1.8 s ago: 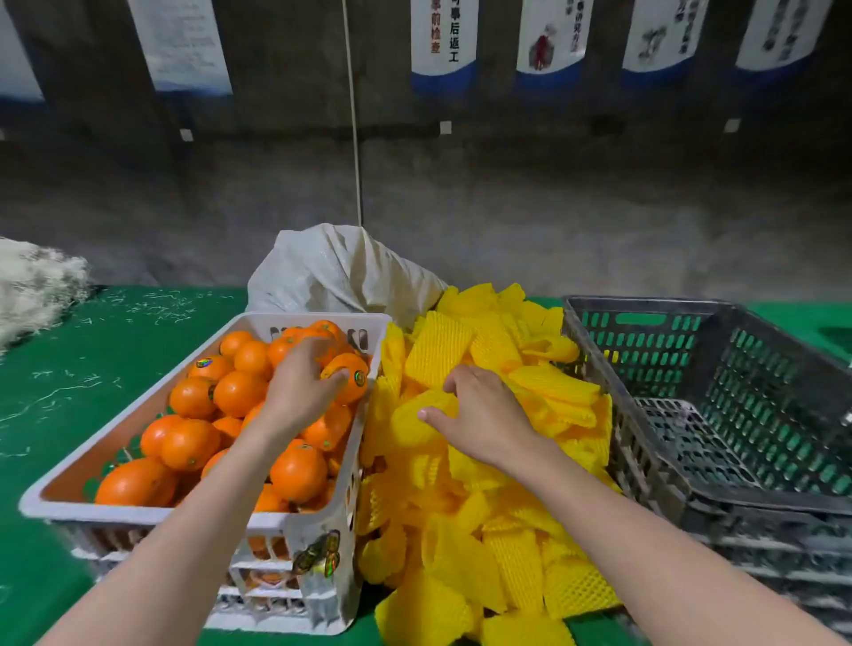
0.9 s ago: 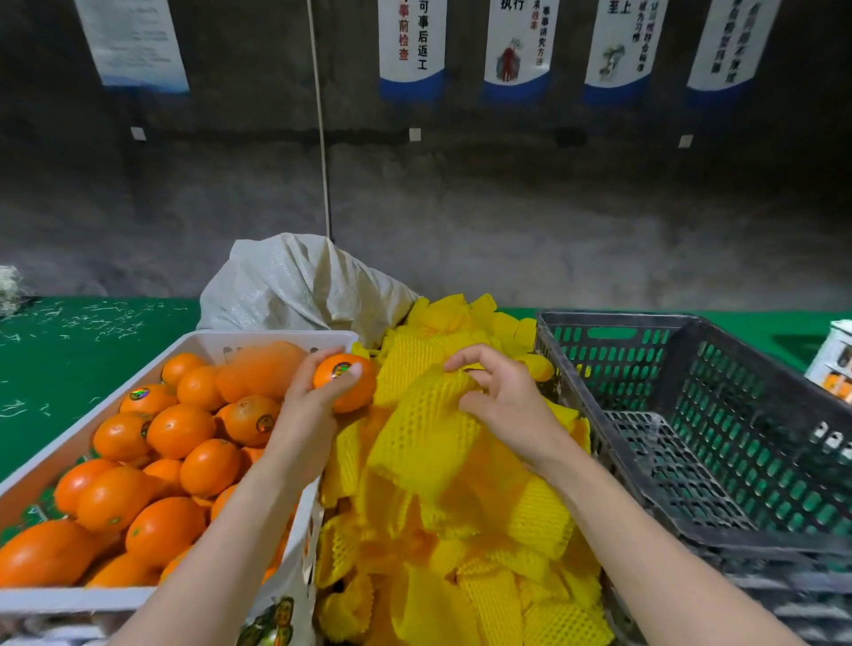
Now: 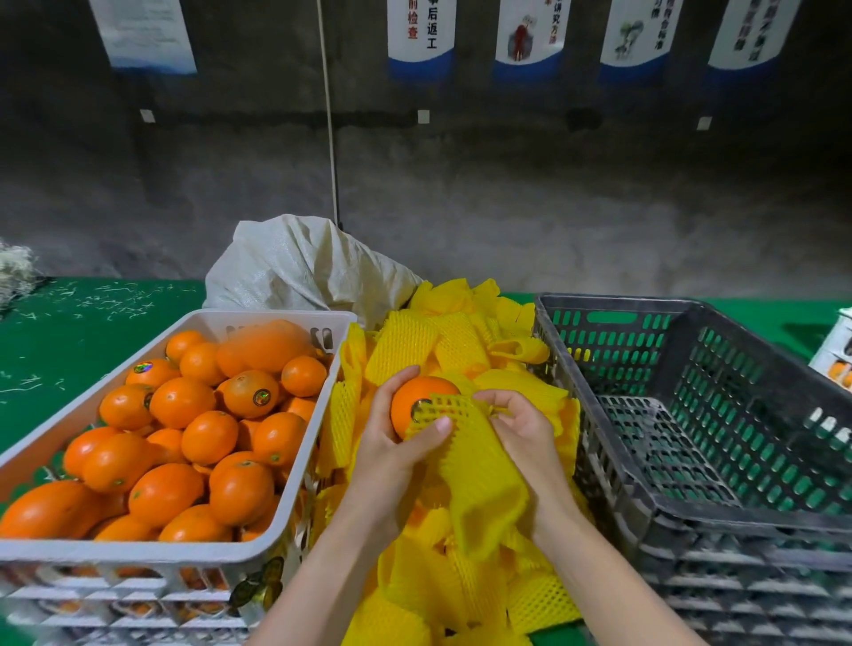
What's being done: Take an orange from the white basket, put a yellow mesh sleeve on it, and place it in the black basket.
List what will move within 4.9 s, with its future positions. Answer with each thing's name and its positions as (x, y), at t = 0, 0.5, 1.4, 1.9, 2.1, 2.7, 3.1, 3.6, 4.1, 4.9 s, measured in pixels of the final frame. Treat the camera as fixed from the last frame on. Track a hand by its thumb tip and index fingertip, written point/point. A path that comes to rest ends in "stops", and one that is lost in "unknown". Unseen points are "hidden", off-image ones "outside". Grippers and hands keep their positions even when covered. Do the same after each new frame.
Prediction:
orange: (423, 406) (432, 415) (449, 398) (452, 424) (456, 427) (444, 436) (466, 407) (670, 413) hidden hidden
yellow mesh sleeve: (473, 469) (441, 442) (457, 421) (455, 428) (456, 433) (448, 442) (470, 416) (676, 415) (682, 565) hidden
left hand: (462, 419)/(426, 364) (401, 384)/(445, 382) (422, 336)/(424, 392) (410, 354)/(418, 406) (423, 360)/(440, 390) (453, 393)/(481, 410) (448, 353)/(448, 348) (614, 408)/(620, 403) (574, 394)/(594, 394) (456, 504)/(448, 447)
right hand: (474, 413)/(468, 404) (474, 381)/(472, 403) (478, 348)/(454, 399) (466, 373)/(435, 389) (467, 373)/(439, 390) (462, 380)/(467, 386) (434, 411)/(457, 366) (632, 407)/(639, 376) (640, 505)/(655, 532) (490, 433)/(465, 381)

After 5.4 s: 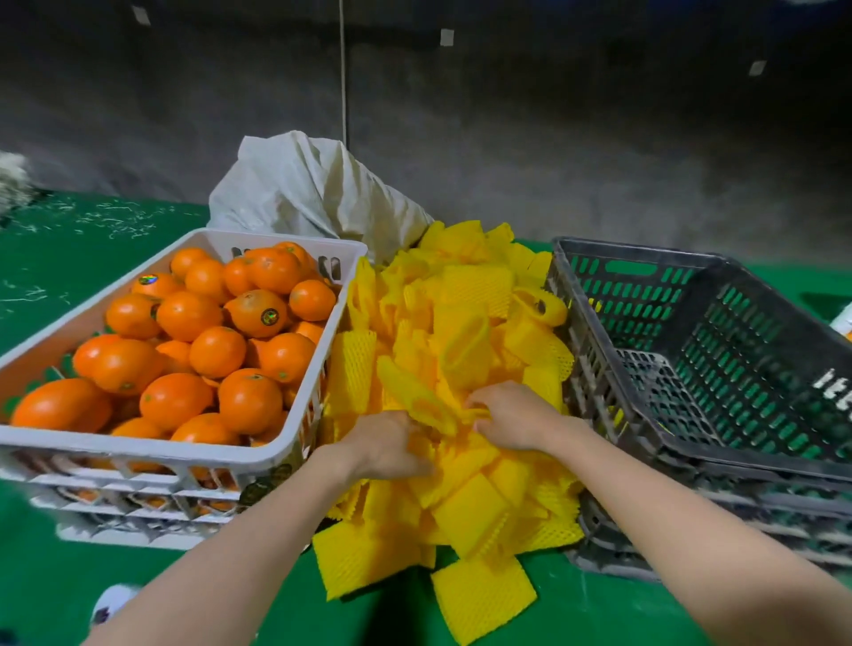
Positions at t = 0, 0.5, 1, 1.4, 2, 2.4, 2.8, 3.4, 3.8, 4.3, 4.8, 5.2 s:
orange: (286, 358) (286, 358) (286, 358) (286, 358) (288, 332) (365, 321) (430, 323) (448, 337) (452, 360) (451, 351) (464, 366) (463, 366)
yellow mesh sleeve: hidden (454, 347) (417, 356) (388, 346) (430, 364) (439, 359) (476, 382) (446, 378) (461, 369) (456, 354) (464, 367) (463, 368)
left hand: (436, 462)/(433, 428) (386, 361)/(390, 371) (414, 345)/(396, 346) (372, 299)/(364, 342) (307, 347)/(292, 297) (382, 301)/(382, 283) (438, 313)/(425, 291) (437, 322)/(464, 319) (430, 324)/(469, 326) (414, 291)/(445, 303) (421, 309)/(447, 331) (434, 296)/(459, 329)
right hand: (470, 420)/(460, 399) (486, 330)/(488, 306) (426, 348)/(441, 331) (398, 312)/(408, 310) (431, 305)/(424, 297) (422, 305)/(410, 298) (447, 335)/(439, 333) (473, 316)/(485, 345) (482, 302)/(503, 338) (486, 314)/(437, 337) (481, 324)/(452, 327) (488, 328)/(474, 334)

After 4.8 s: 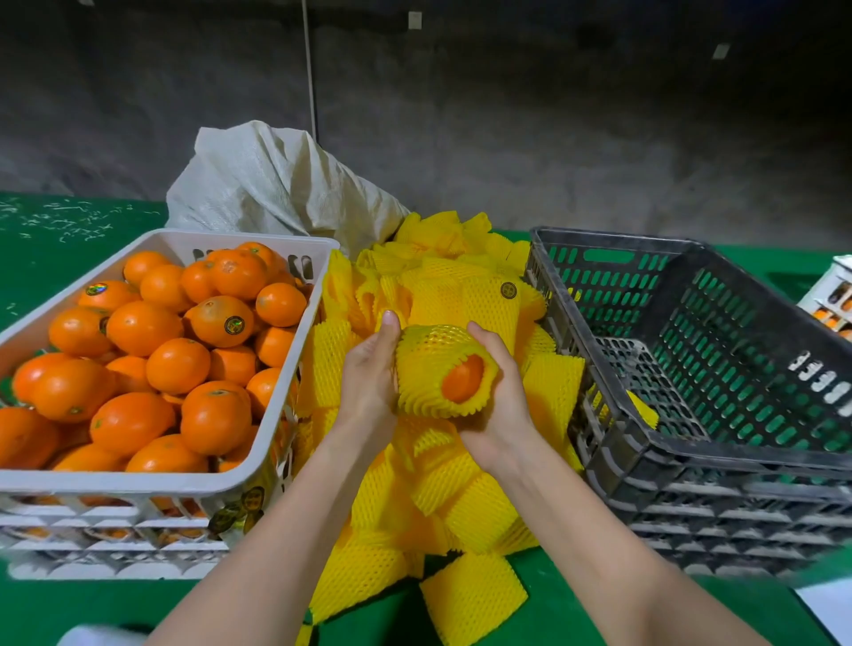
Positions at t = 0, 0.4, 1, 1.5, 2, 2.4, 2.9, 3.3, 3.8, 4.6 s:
orange: (443, 372) (443, 373) (505, 357) (659, 412) hidden hidden hidden hidden hidden hidden
yellow mesh sleeve: (443, 372) (442, 374) (491, 363) (654, 414) (662, 421) hidden hidden hidden hidden (649, 413)
orange: (216, 417) (216, 417) (216, 417) (216, 417) (216, 417) (216, 417) (216, 417) (216, 417) (220, 420) (366, 331)
yellow mesh sleeve: hidden hidden hidden hidden hidden (484, 394) (456, 352) (385, 372) (323, 352) (453, 380)
left hand: (395, 312)/(424, 334) (408, 299)/(437, 331) (452, 304)/(467, 295) (506, 390)/(516, 376) (478, 363)/(491, 352) (429, 356)/(444, 344) (404, 363)/(400, 325) (376, 357)/(373, 315) (264, 422)/(237, 378) (375, 332)/(372, 309)
right hand: (459, 326)/(429, 330) (467, 331)/(453, 338) (448, 368)/(484, 316) (632, 427)/(619, 404) (611, 424)/(627, 428) (478, 357)/(479, 323) (446, 330)/(443, 285) (392, 330)/(396, 310) (348, 311)/(354, 311) (432, 317)/(414, 317)

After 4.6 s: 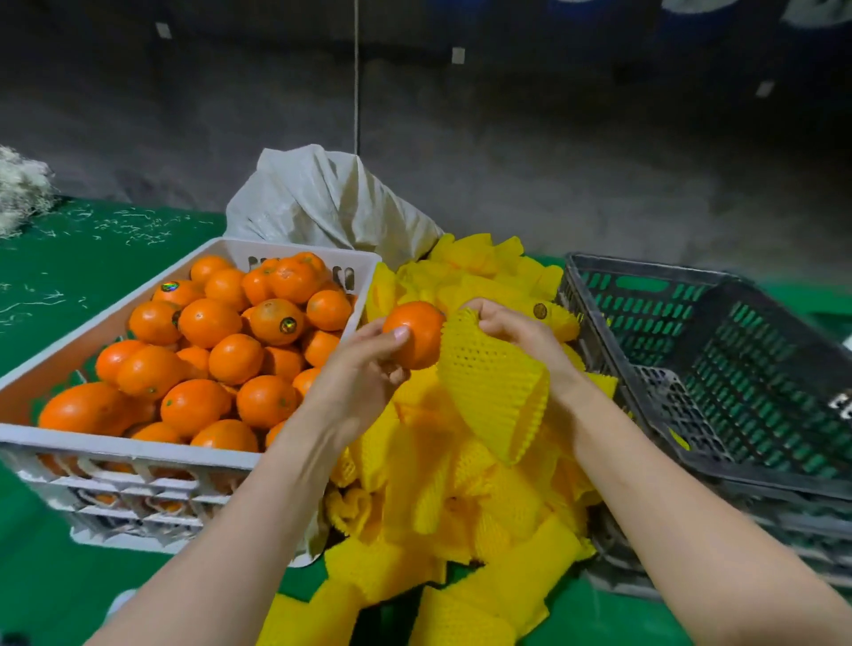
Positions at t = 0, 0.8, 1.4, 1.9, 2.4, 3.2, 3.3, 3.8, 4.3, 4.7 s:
orange: (414, 334) (476, 369) (493, 387) (491, 397) (502, 412) (554, 379) (606, 335) (646, 379) (676, 412) (696, 434)
yellow mesh sleeve: (493, 384) (511, 395) (514, 395) (499, 406) (504, 411) (554, 380) (607, 336) (691, 451) (707, 449) (696, 434)
left hand: (423, 335)/(419, 316) (471, 353)/(477, 342) (476, 339)/(495, 345) (457, 340)/(447, 394) (463, 357)/(470, 389) (494, 326)/(527, 336) (497, 325)/(522, 324) (522, 389)/(535, 387) (496, 383)/(511, 381) (508, 389)/(520, 385)
right hand: (474, 326)/(459, 324) (517, 347)/(512, 356) (500, 337)/(494, 359) (512, 349)/(465, 370) (506, 366)/(495, 397) (495, 381)/(523, 331) (546, 340)/(581, 273) (662, 464)/(672, 465) (656, 467)/(631, 461) (632, 368)/(624, 368)

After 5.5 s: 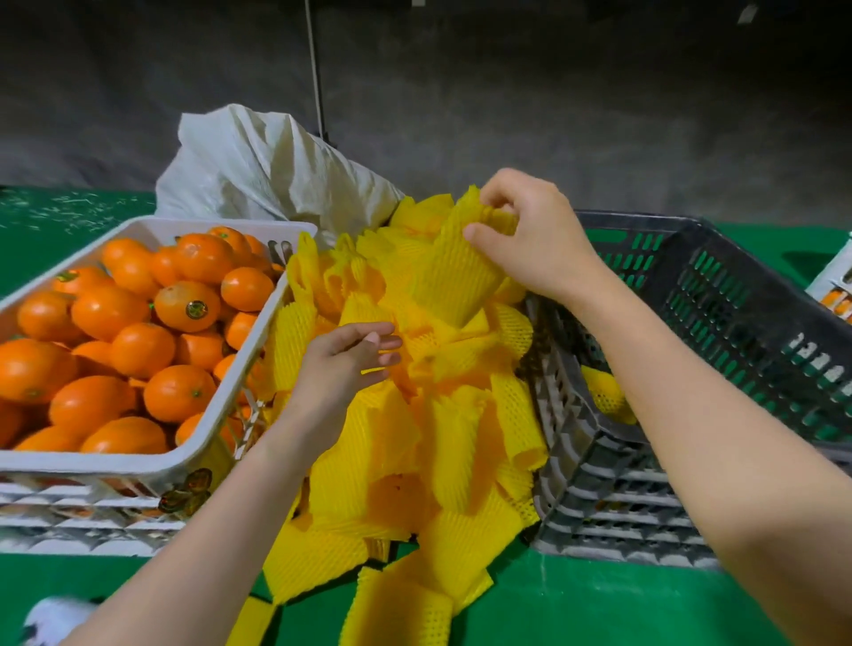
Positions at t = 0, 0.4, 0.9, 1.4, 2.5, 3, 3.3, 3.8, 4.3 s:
orange: (186, 305) (186, 305) (194, 306) (268, 303) (356, 373) (369, 390) (368, 376) (376, 378) (375, 370)
yellow mesh sleeve: (461, 260) (339, 343) (344, 341) (378, 349) (364, 401) (378, 391) (374, 376) (375, 378) (375, 370)
left hand: (375, 333)/(396, 330) (300, 346)/(319, 321) (216, 323)/(173, 295) (283, 311)/(287, 274) (342, 343)/(391, 353) (329, 335)/(381, 335) (313, 315)/(324, 379) (331, 326)/(358, 354) (366, 321)/(407, 338)
right hand: (468, 224)/(472, 211) (355, 300)/(339, 289) (342, 307)/(326, 297) (348, 306)/(327, 299) (391, 326)/(397, 360) (395, 342)/(378, 360) (409, 341)/(363, 346) (399, 339)/(380, 343) (396, 333)/(392, 339)

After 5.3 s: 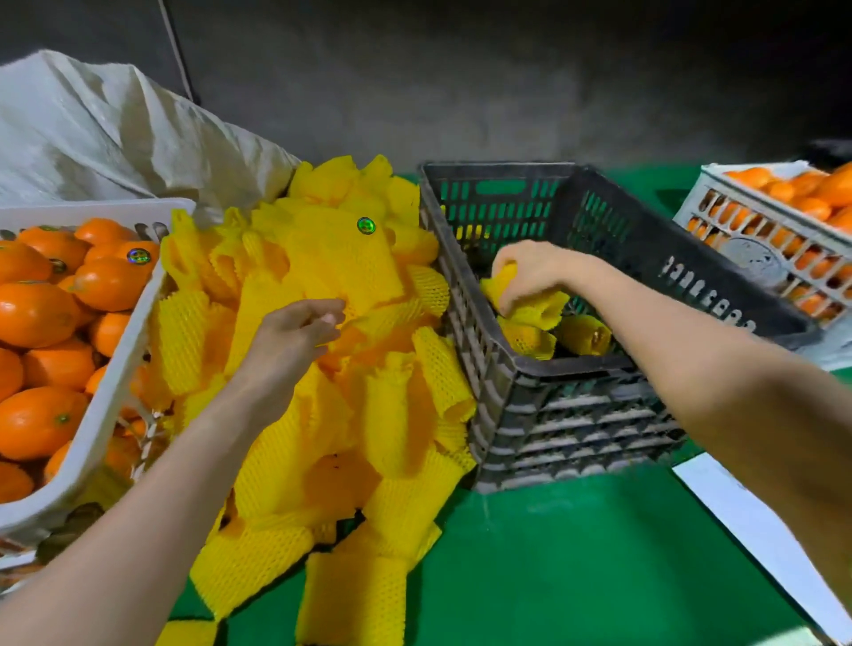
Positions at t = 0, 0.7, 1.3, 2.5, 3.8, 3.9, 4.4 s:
orange: (526, 296) (525, 337) hidden hidden hidden hidden hidden
yellow mesh sleeve: (526, 296) (522, 335) stops
orange: (111, 284) (111, 284) (111, 284) (144, 247) (276, 346) (277, 348) (285, 343)
yellow mesh sleeve: hidden hidden (291, 291) (237, 343) (297, 359) stops
left hand: (336, 317)/(349, 304) (363, 345)/(352, 330) (276, 330)/(237, 282) (145, 243)/(164, 194) (240, 301)/(299, 300) (234, 303)/(295, 306) (231, 289)/(233, 349)
right hand: (498, 311)/(496, 283) (486, 317)/(474, 300) (307, 272)/(327, 245) (236, 288)/(200, 284) (305, 284)/(307, 322) (304, 287)/(283, 321) (293, 273)/(287, 296)

